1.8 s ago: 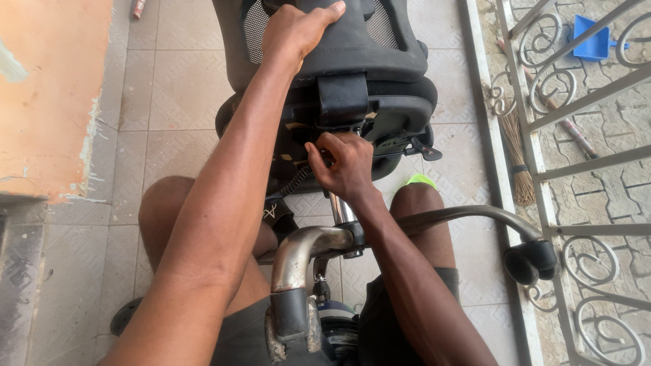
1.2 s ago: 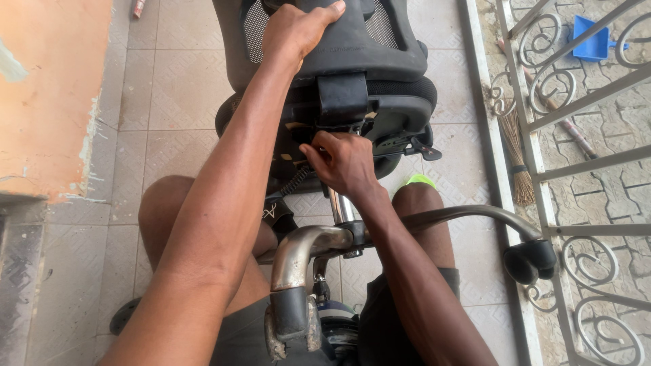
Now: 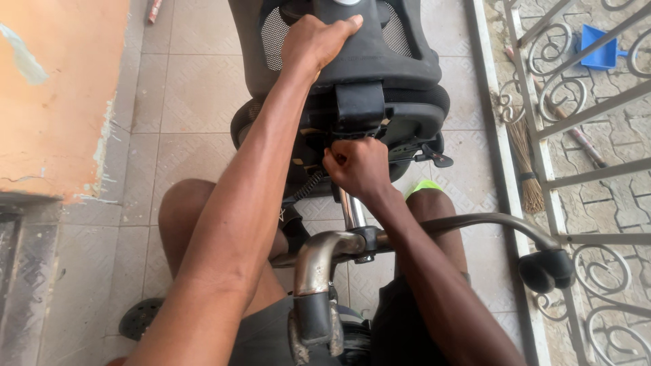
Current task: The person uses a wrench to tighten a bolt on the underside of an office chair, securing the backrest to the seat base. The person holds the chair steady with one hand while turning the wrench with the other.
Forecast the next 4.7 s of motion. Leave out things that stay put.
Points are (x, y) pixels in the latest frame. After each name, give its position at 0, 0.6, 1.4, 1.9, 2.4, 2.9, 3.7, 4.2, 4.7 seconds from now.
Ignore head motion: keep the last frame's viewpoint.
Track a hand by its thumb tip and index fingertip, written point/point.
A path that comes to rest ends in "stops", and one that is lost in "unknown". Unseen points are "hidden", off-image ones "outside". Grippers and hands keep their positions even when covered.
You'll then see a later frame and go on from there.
small silver L-shaped wrench: hidden (320, 172) (344, 146) (344, 154) (346, 155) (349, 154) (346, 153) (339, 150) (338, 148)
left hand: (357, 24)/(335, 53) (341, 36)/(308, 24) (333, 132)/(336, 149) (338, 146)/(334, 159) (343, 148)/(341, 160) (343, 146)/(343, 157) (308, 117)/(309, 121) (331, 90)/(310, 59) (321, 79)/(312, 66)
right hand: (329, 151)/(337, 162) (314, 166)/(313, 173) (356, 158)/(358, 157) (356, 157)/(355, 149) (361, 153)/(358, 147) (362, 149)/(361, 146) (355, 150)/(363, 149) (343, 158)/(353, 152) (336, 152)/(338, 162)

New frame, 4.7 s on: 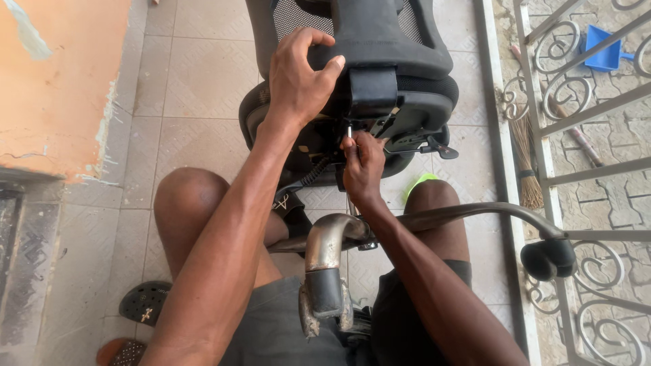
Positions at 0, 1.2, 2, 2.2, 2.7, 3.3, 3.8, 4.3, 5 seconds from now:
right hand: (347, 137)/(348, 148) (343, 143)/(355, 140) (349, 141)/(361, 142) (350, 143)/(363, 143) (357, 142)/(361, 143) (353, 137)/(356, 139) (346, 141)/(356, 141) (349, 136)/(355, 143) (346, 134)/(354, 146)

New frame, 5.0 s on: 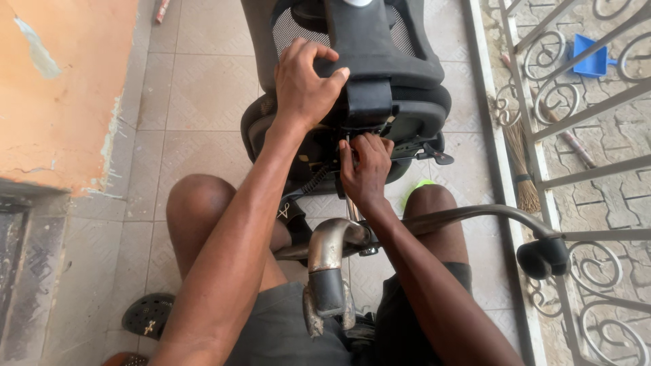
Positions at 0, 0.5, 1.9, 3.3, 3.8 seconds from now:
small silver L-shaped wrench: (348, 139) (349, 136) (349, 136) (362, 148) (363, 146)
left hand: (344, 73)/(333, 64) (348, 75)/(338, 64) (353, 76)/(335, 43) (333, 77)/(320, 59) (350, 152)/(331, 164)
right hand: (343, 140)/(351, 151) (347, 137)/(349, 147) (350, 137)/(352, 150) (362, 154)/(365, 154) (364, 151)/(366, 152)

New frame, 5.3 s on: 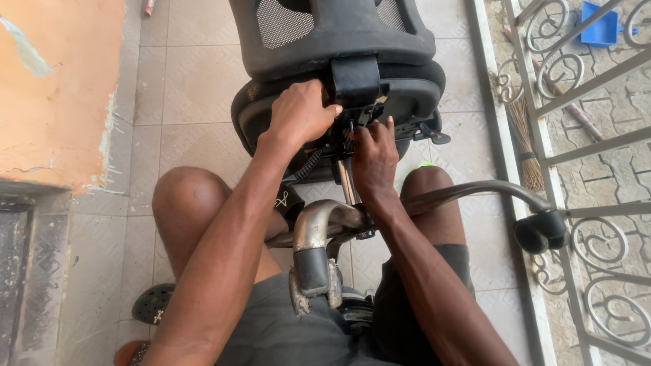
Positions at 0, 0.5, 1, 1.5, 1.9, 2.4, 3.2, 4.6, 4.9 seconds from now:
small silver L-shaped wrench: (352, 129) (350, 126) (348, 136) (355, 132) (360, 129) (345, 132) (340, 136) (341, 123) (343, 128)
left hand: (339, 110)/(318, 102) (343, 107)/(326, 97) (341, 108)/(325, 98) (360, 125)/(358, 137) (354, 130)/(358, 139) (352, 125)/(354, 137) (313, 142)/(313, 152) (325, 116)/(313, 129) (331, 116)/(333, 126)
right hand: (356, 134)/(356, 133) (353, 131)/(356, 132) (354, 143)/(354, 144) (357, 133)/(365, 139) (376, 130)/(371, 130) (357, 132)/(350, 144) (349, 124)/(346, 134) (356, 121)/(352, 130) (358, 123)/(349, 134)

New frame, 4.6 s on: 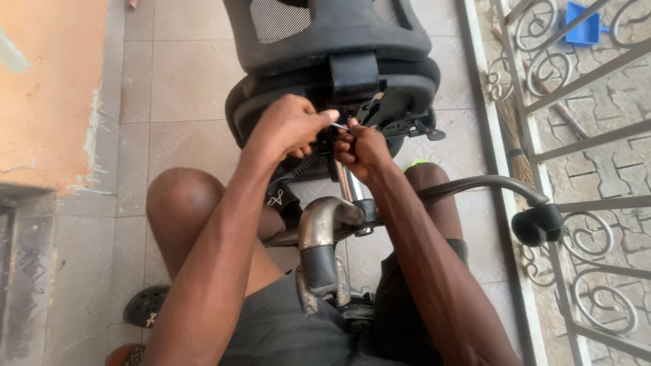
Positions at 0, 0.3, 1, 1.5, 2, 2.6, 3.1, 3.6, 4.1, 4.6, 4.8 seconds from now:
left hand: (327, 119)/(314, 132) (333, 119)/(334, 129) (330, 126)/(356, 144) (333, 125)/(349, 139) (348, 122)/(347, 139) (357, 127)/(355, 138) (360, 130)/(352, 139) (359, 131)/(349, 140) (337, 124)/(338, 134) (347, 129)/(347, 139) (352, 130)/(347, 147)
right hand: (357, 123)/(352, 133) (358, 126)/(350, 137) (365, 125)/(359, 142) (344, 132)/(343, 122) (340, 116)/(350, 127) (343, 109)/(380, 103) (348, 112)/(376, 117) (351, 111)/(378, 114) (342, 122)/(354, 124) (355, 130)/(350, 129) (347, 145)/(347, 144)

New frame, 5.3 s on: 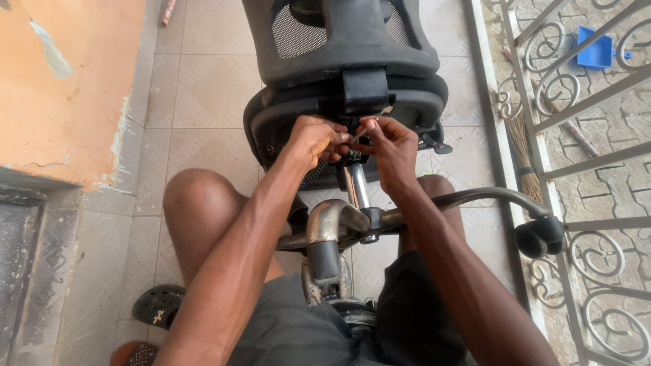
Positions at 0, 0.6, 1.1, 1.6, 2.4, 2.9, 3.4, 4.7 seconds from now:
left hand: (345, 134)/(345, 129) (343, 128)/(336, 124) (342, 131)/(348, 137) (342, 126)/(345, 136) (342, 130)/(347, 133) (335, 112)/(333, 110) (340, 102)/(340, 95) (338, 109)/(349, 104)
right hand: (370, 120)/(361, 122) (361, 135)/(360, 132) (371, 126)/(368, 130) (368, 131)/(363, 126) (348, 145)/(357, 136) (342, 132)/(355, 130) (346, 131)/(354, 136) (342, 124)/(352, 136)

